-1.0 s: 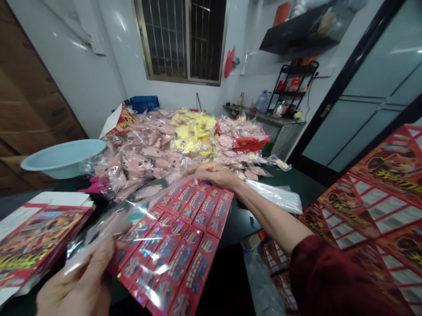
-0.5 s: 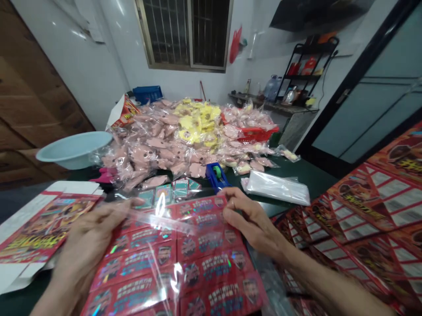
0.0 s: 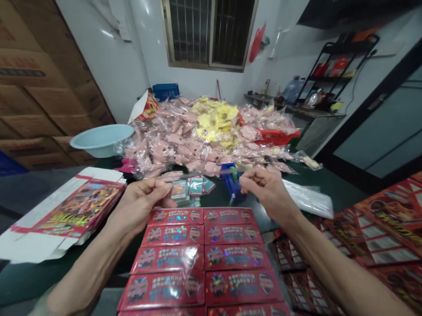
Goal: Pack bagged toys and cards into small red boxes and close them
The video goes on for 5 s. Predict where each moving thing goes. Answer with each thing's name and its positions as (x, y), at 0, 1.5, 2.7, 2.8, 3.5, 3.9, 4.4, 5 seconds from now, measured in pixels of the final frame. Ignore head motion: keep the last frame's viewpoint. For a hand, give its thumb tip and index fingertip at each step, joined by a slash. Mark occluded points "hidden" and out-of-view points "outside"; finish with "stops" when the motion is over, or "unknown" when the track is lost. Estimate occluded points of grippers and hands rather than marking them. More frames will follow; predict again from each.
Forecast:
plastic-wrapped bundle of red boxes: (204, 262) (193, 258) (185, 249) (188, 250) (187, 248) (189, 250) (190, 250) (188, 246)
left hand: (177, 188)/(170, 193) (127, 170)/(129, 186) (155, 186)/(164, 189) (156, 189)/(165, 197) (155, 190)/(166, 192) (158, 190)/(166, 200) (158, 192)/(167, 200) (158, 197)/(169, 197)
right hand: (239, 180)/(242, 185) (167, 168)/(166, 176) (153, 183)/(159, 187) (157, 183)/(167, 190) (169, 164)/(165, 170) (160, 181)/(168, 193) (168, 179)/(169, 189) (165, 185)/(163, 192)

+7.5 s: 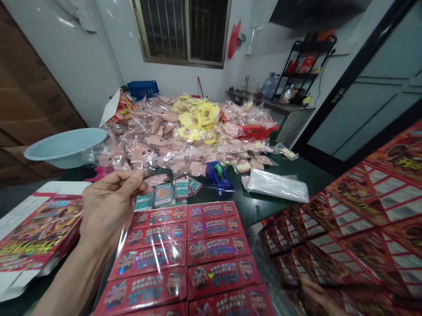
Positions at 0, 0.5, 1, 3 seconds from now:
plastic-wrapped bundle of red boxes: (186, 261) (185, 256) (186, 259) (184, 237)
left hand: (145, 175)/(142, 178) (145, 176)/(140, 178) (146, 178)/(143, 180) (105, 201)/(101, 205)

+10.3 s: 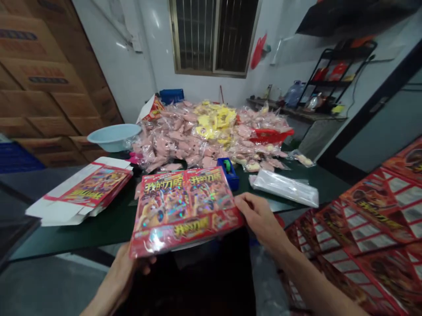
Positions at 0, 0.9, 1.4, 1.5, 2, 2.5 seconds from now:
plastic-wrapped bundle of red boxes: (185, 209) (181, 191) (179, 192) (178, 192) (182, 190) (185, 190)
left hand: (148, 237)/(149, 249) (194, 202)/(197, 187) (194, 203)/(195, 188) (193, 203)/(194, 187) (190, 203)/(186, 198) (181, 207)/(188, 208)
right hand: (236, 199)/(235, 211) (224, 192)/(226, 194) (224, 189)/(224, 189) (221, 187)/(225, 186) (224, 181)/(228, 182) (229, 198)/(232, 197)

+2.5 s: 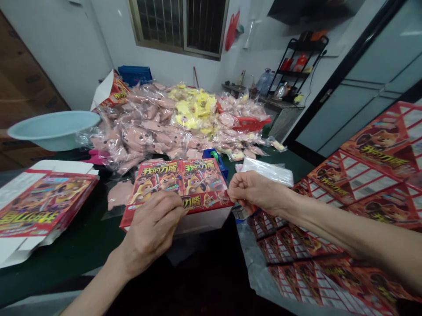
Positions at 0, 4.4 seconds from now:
small red printed folding box: (40, 202) outside
left hand: (177, 213)/(187, 213) (91, 197)/(84, 176)
right hand: (229, 194)/(234, 193) (186, 180)/(186, 181)

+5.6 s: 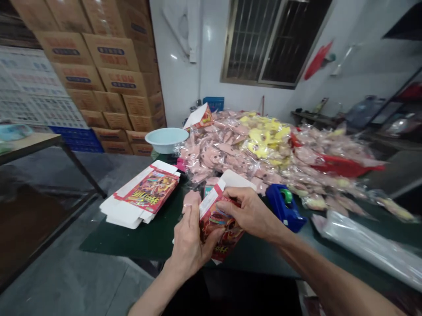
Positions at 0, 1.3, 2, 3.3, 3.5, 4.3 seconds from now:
small red printed folding box: (219, 221) (235, 225) (241, 224) (249, 227) (247, 226) (242, 229)
left hand: (216, 227)/(201, 196) (223, 223)/(212, 200) (228, 213)/(228, 205) (235, 222)/(245, 219) (229, 226)/(243, 219) (234, 232)/(228, 211)
right hand: (219, 203)/(219, 214) (259, 229)/(258, 210) (270, 231)/(266, 208) (270, 226)/(260, 218) (269, 227)/(259, 217) (304, 216)/(307, 208)

